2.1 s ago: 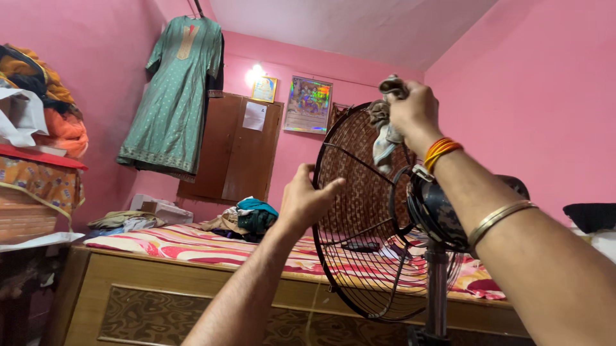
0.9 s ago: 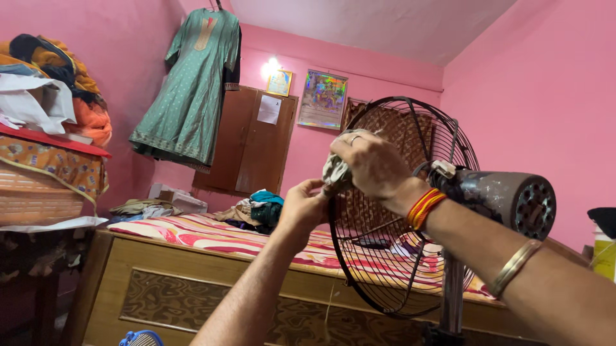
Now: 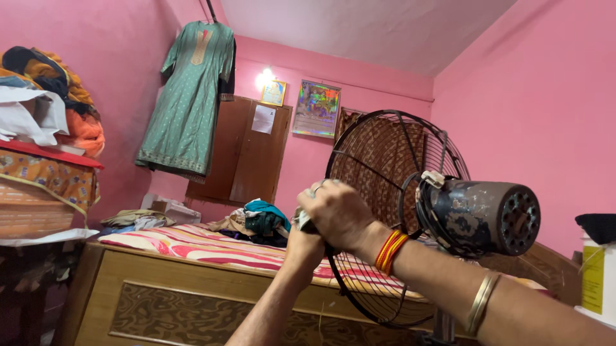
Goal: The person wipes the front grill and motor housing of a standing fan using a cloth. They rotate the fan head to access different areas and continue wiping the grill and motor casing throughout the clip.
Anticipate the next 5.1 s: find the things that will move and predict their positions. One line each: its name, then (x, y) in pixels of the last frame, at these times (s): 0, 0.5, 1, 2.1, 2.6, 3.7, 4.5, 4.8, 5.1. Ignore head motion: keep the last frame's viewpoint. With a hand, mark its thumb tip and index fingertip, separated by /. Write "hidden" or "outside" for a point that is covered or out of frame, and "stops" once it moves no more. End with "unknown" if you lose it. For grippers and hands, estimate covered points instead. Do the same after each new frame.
black standing fan: (428, 211) (430, 211) (427, 212) (428, 210) (420, 209) (409, 206) (410, 211) stops
grey wiping cloth: (305, 219) (303, 214) (383, 121) (386, 133) (384, 135) (451, 136) (463, 134) (453, 138) (431, 126)
left hand: (326, 220)/(331, 213) (326, 218)/(330, 215) (346, 185)/(334, 194) (339, 185)/(324, 195) (337, 183)/(320, 191) (341, 170)/(310, 177) (348, 165)/(327, 165) (346, 164)/(319, 135) (373, 171)/(332, 139)
right hand: (310, 203)/(311, 203) (314, 196)/(306, 200) (388, 122)/(388, 120) (368, 134)/(379, 132) (365, 134)/(377, 145) (465, 135)/(457, 116) (464, 130)/(455, 119) (457, 133)/(449, 124) (432, 118)/(438, 102)

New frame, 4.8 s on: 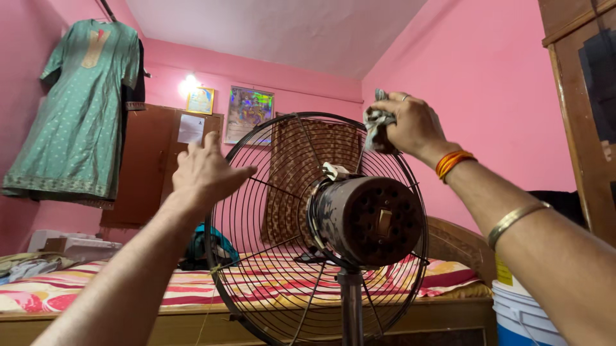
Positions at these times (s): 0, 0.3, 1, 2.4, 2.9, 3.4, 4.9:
black standing fan: (337, 219) (338, 221) (344, 218) (354, 217) (362, 224) (347, 227) (339, 221)
grey wiping cloth: (377, 125) (350, 112) (321, 133) (405, 170) (389, 157) (382, 134) (420, 226)
left hand: (255, 170)/(217, 137) (289, 175)/(237, 140) (282, 175)/(244, 134) (429, 151)/(374, 162) (409, 200)/(376, 198) (392, 201)/(362, 206) (387, 193)/(364, 199)
right hand: (381, 119)/(371, 109) (350, 104)/(354, 83) (324, 142)/(314, 130) (398, 174)/(405, 149) (386, 181)/(384, 160) (400, 138)/(376, 118) (410, 235)/(418, 222)

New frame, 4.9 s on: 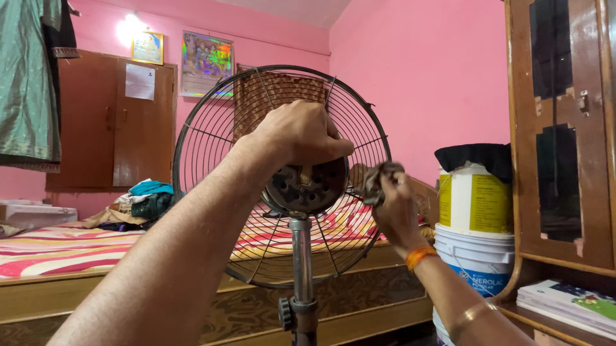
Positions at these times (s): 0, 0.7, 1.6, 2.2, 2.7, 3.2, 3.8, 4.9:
grey wiping cloth: (379, 183) (377, 203) (359, 203) (341, 219) (325, 235) (325, 237) (324, 233) (391, 221)
left hand: (344, 149)/(323, 156) (345, 146)/(323, 149) (359, 143)/(331, 136) (358, 143)/(332, 139) (359, 143)/(335, 134) (363, 145)/(331, 139) (359, 144)/(332, 135) (346, 155)/(325, 130)
right hand: (370, 191)/(378, 179) (376, 203)/(381, 190) (364, 213)/(364, 189) (342, 232)/(342, 214) (328, 251)/(324, 233) (333, 243)/(328, 232) (338, 248)/(333, 242) (384, 223)/(387, 221)

